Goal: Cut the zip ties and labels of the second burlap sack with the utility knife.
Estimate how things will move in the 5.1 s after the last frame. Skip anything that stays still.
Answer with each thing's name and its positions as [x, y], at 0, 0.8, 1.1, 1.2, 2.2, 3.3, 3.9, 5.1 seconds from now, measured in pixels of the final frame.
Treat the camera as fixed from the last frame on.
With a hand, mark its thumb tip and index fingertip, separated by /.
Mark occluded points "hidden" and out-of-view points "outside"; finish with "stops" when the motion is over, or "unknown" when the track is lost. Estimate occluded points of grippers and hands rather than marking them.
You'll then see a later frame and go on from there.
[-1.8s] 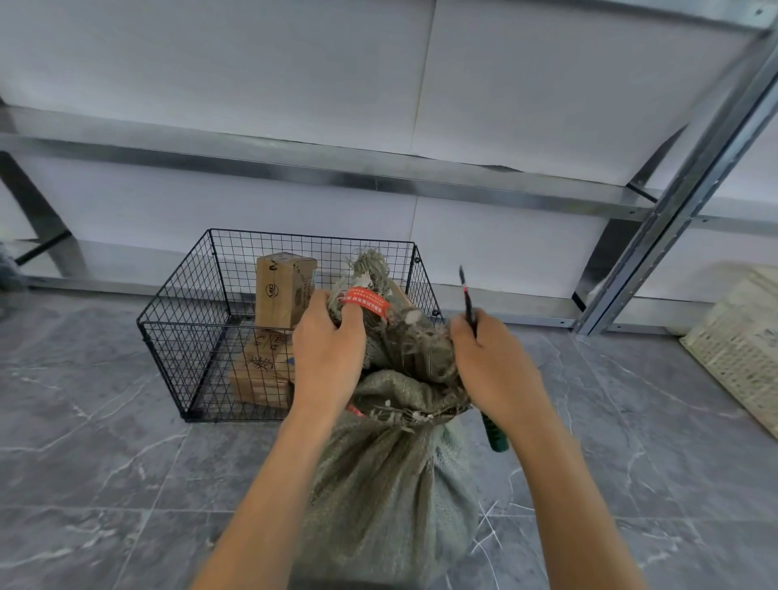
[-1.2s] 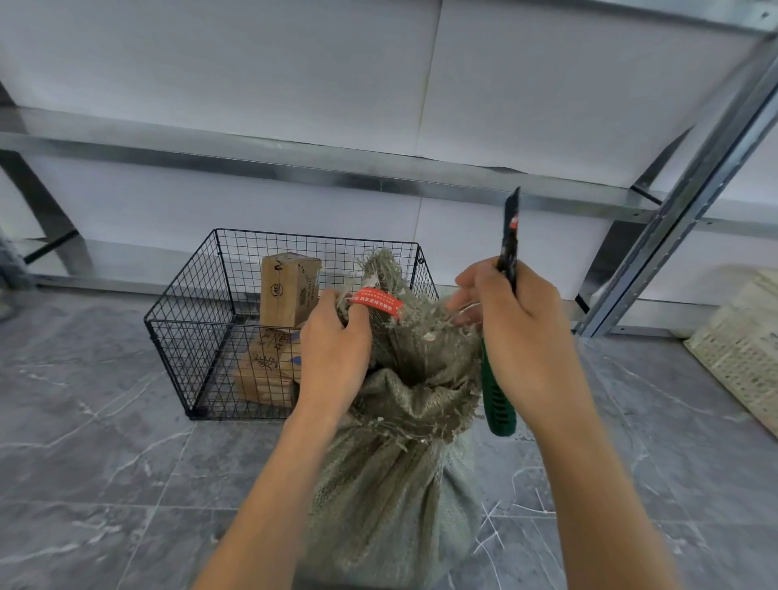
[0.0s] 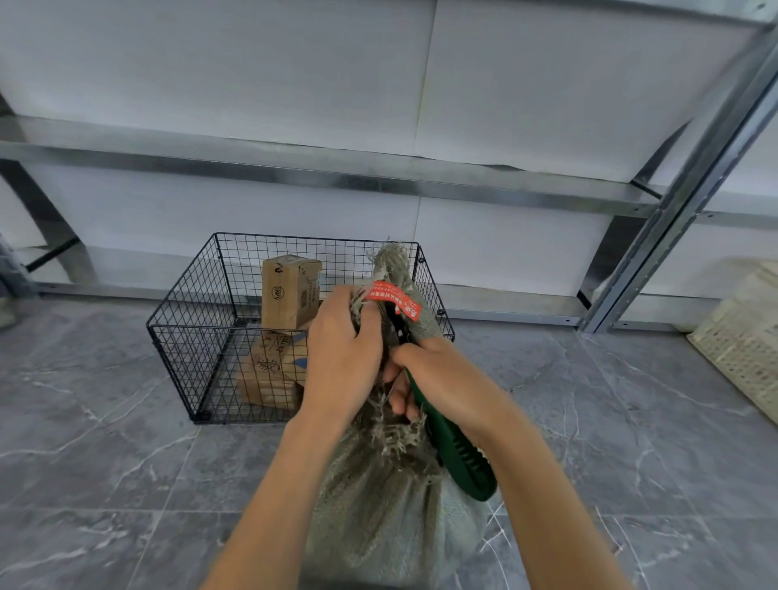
gray-green burlap sack: [389, 477] [393, 480] [390, 482] [388, 486] [381, 486] [375, 466] [379, 444] [383, 461]
green utility knife: [438, 416] [438, 411] [436, 413] [436, 412] [458, 411] [462, 417] [463, 388] [448, 432]
left hand: [367, 295]/[373, 301] [377, 259]/[386, 280] [363, 274]/[406, 289] [366, 261]/[414, 293] [319, 260]/[330, 286] [309, 278]/[340, 274] [333, 372]/[349, 338] [393, 329]/[400, 338]
right hand: [389, 355]/[384, 385] [388, 330]/[383, 367] [381, 325]/[381, 366] [379, 324]/[378, 365] [395, 352]/[411, 387] [430, 341]/[434, 363] [455, 322]/[446, 318] [375, 388]/[383, 374]

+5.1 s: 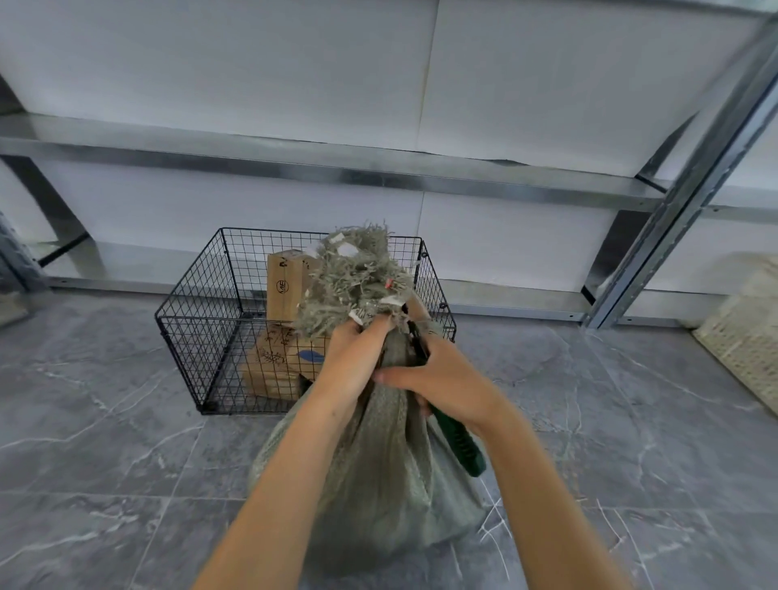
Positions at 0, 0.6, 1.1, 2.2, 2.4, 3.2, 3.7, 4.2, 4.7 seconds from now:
gray-green burlap sack: [383, 444] [369, 434] [381, 450] [415, 442] [413, 444] [412, 454] [413, 448] [394, 430] [385, 434]
green utility knife: [445, 414] [444, 405] [448, 414] [539, 488] [537, 535] [512, 585] outside stops
left hand: [393, 317]/[401, 326] [371, 321]/[382, 317] [423, 400]/[439, 387] [429, 379]/[425, 388] [428, 382]/[421, 389] [420, 392]/[407, 404] [416, 391]/[418, 394] [407, 386]/[415, 368] [394, 357]/[393, 339]
right hand: [375, 373]/[383, 360] [421, 351]/[426, 362] [406, 357]/[405, 371] [517, 465]/[525, 457] [516, 516]/[522, 507] [501, 568]/[508, 562] [502, 507]/[513, 503] [448, 381]/[441, 364] [407, 345]/[390, 348]

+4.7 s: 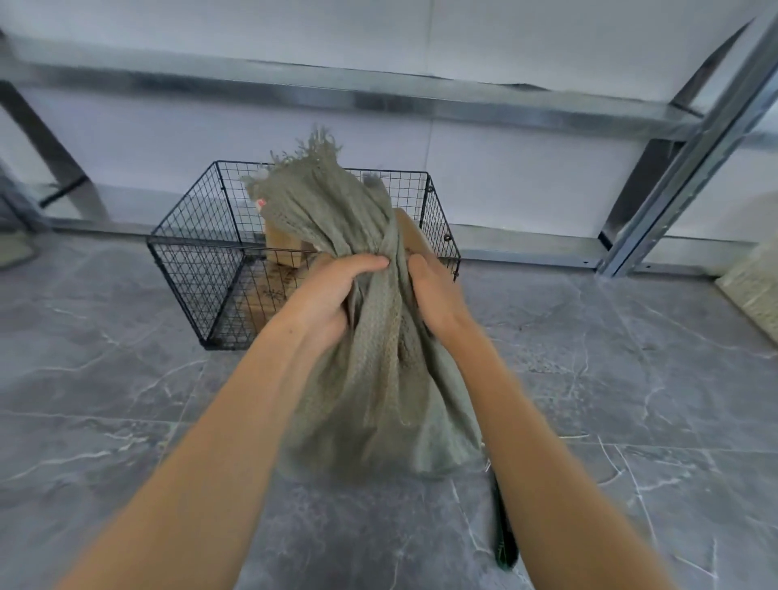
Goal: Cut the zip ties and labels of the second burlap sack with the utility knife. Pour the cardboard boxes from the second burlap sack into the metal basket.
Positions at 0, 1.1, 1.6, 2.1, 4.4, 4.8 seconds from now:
gray-green burlap sack: [377, 347] [381, 349] [378, 357] [357, 366] hidden hidden
left hand: [387, 264]/[387, 250] [399, 262]/[408, 241] [385, 234]/[371, 219] [366, 242]/[354, 235] unknown
right hand: [401, 255]/[385, 262] [397, 256]/[399, 188] [326, 334]/[351, 262] [301, 309]/[357, 266] unknown

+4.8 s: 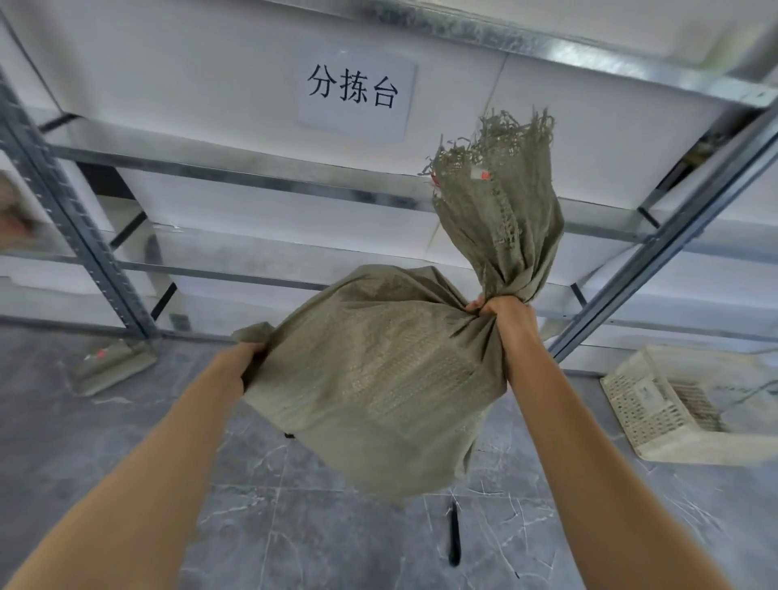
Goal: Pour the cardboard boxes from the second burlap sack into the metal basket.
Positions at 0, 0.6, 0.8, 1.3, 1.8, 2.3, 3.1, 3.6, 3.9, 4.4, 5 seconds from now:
gray-green burlap sack: [389, 365] [339, 326] [329, 299] [349, 249] [346, 243] [344, 238] [332, 234] [361, 208] [376, 220] [385, 194] [388, 172]
left hand: [270, 344]/[272, 355] [240, 254]/[237, 260] [258, 216]/[256, 226] [314, 173]/[316, 184] [342, 165]/[343, 171] [344, 173]/[353, 177] [258, 253]/[261, 251] [277, 199]/[281, 202] [304, 178]/[307, 181] [288, 108]/[290, 111] [286, 53]/[286, 54]
right hand: [483, 322]/[474, 309] [421, 307]/[422, 308] [410, 281]/[406, 292] [396, 246]/[401, 268] [385, 234]/[384, 239] [338, 155]/[339, 167] [366, 143]/[359, 144] [435, 120]/[429, 119] [453, 151]/[448, 163] [498, 121]/[489, 128] [513, 82]/[508, 94]

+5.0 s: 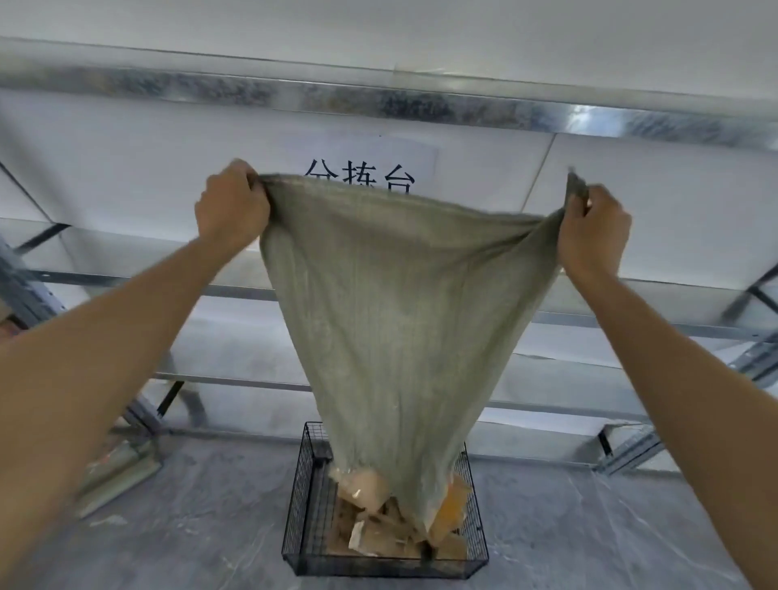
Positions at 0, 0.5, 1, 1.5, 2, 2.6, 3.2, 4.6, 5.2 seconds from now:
gray-green burlap sack: [399, 328] [390, 358] [385, 328] [387, 318] [392, 319] [389, 329] [421, 327] [421, 343] [387, 317]
taped brown cardboard box: [362, 489] [343, 575] hidden hidden hidden hidden hidden hidden hidden
left hand: [246, 182]/[250, 179] [240, 243]/[247, 244] [236, 222]/[231, 236] [222, 209]/[217, 215] [319, 188]/[325, 192] [411, 149]/[436, 173] [360, 213]/[368, 216] [352, 228]/[356, 226] [334, 211]/[334, 206]
right hand: [587, 192]/[577, 204] [559, 232]/[551, 250] [536, 230]/[528, 242] [532, 236]/[530, 235] [482, 188]/[490, 210] [417, 209]/[410, 191] [492, 167]/[479, 155] [497, 211]/[474, 193] [480, 222]/[491, 237]

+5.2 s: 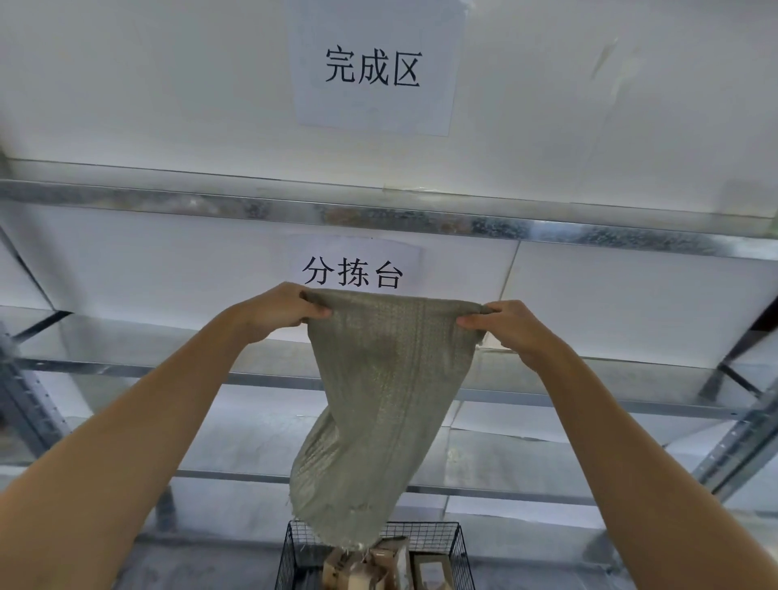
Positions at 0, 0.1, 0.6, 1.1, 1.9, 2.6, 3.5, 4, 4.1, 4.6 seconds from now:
gray-green burlap sack: [379, 408] [378, 404] [376, 422] [372, 429] [371, 434] [367, 418] [376, 428] [404, 419] [399, 416] [408, 411]
left hand: [331, 310]/[332, 304] [330, 305]/[329, 300] [320, 277]/[312, 273] [320, 323]/[333, 301] [333, 325]/[331, 330] [331, 301]/[329, 307] [318, 322]/[344, 305] [326, 308]/[339, 308] [332, 301]/[342, 306] [344, 319]/[342, 313]
right hand: [460, 319]/[471, 331] [460, 310]/[462, 315] [472, 295]/[450, 291] [441, 328]/[434, 305] [442, 366]/[439, 342] [465, 315]/[467, 331] [443, 342]/[442, 314] [454, 323]/[454, 315] [457, 320]/[458, 315] [469, 310]/[470, 307]

